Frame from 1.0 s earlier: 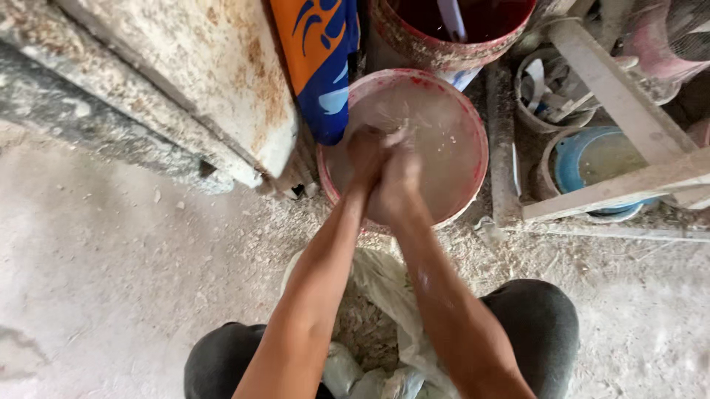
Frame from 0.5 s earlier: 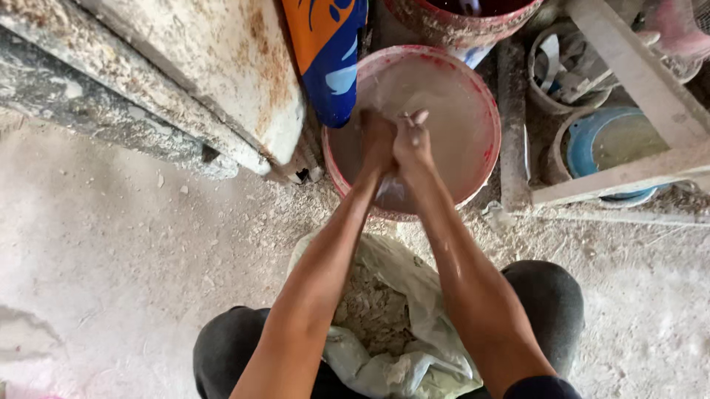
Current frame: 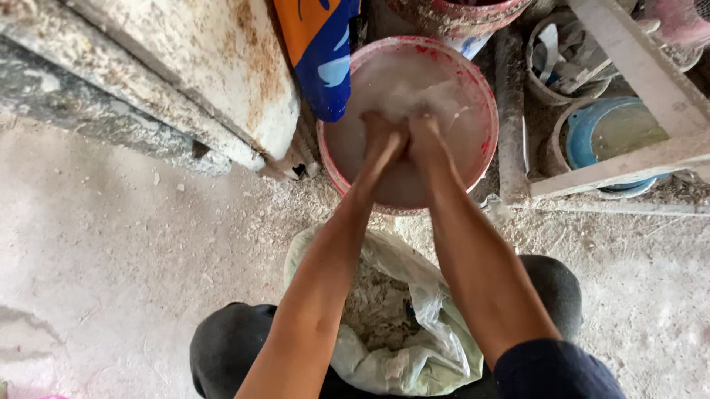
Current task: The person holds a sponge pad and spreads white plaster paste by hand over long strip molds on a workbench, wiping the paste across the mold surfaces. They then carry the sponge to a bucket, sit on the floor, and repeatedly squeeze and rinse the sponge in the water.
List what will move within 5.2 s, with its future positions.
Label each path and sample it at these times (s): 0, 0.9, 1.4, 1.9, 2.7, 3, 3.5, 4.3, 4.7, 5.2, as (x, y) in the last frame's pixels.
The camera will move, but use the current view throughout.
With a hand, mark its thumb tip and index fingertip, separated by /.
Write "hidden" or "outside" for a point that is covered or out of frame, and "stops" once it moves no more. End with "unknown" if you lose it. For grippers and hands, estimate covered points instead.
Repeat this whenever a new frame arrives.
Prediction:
left hand: (403, 101)/(374, 97) (406, 96)/(397, 102) (419, 106)/(371, 89) (460, 143)/(412, 120) (403, 136)/(386, 132) (420, 146)/(403, 131) (418, 148)/(405, 127) (419, 153)/(420, 122) (422, 150)/(427, 118) (415, 166)/(423, 135)
right hand: (400, 93)/(394, 97) (424, 96)/(400, 98) (374, 142)/(373, 152) (423, 86)/(403, 98) (361, 118)/(389, 111) (391, 83)/(392, 97) (398, 99)/(390, 109) (402, 92)/(400, 91) (399, 93)/(398, 90) (373, 145)/(389, 108)

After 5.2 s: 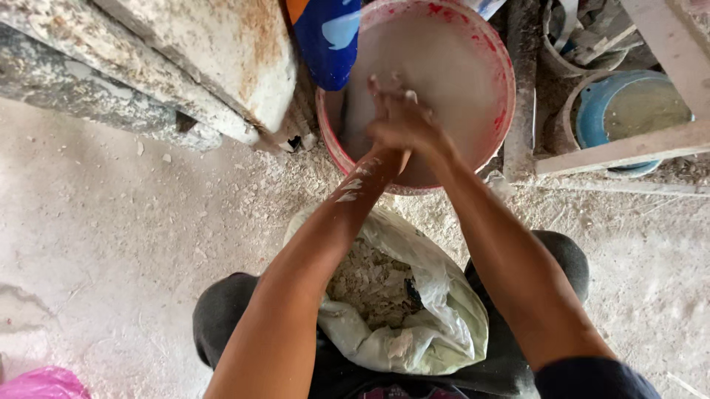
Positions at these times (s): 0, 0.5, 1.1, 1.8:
left hand: (409, 140)/(419, 105) (412, 122)/(421, 86) (415, 113)/(427, 73) (410, 107)/(421, 61)
right hand: (365, 116)/(384, 74) (365, 96)/(397, 47) (420, 37)/(403, 53) (447, 34)/(410, 37)

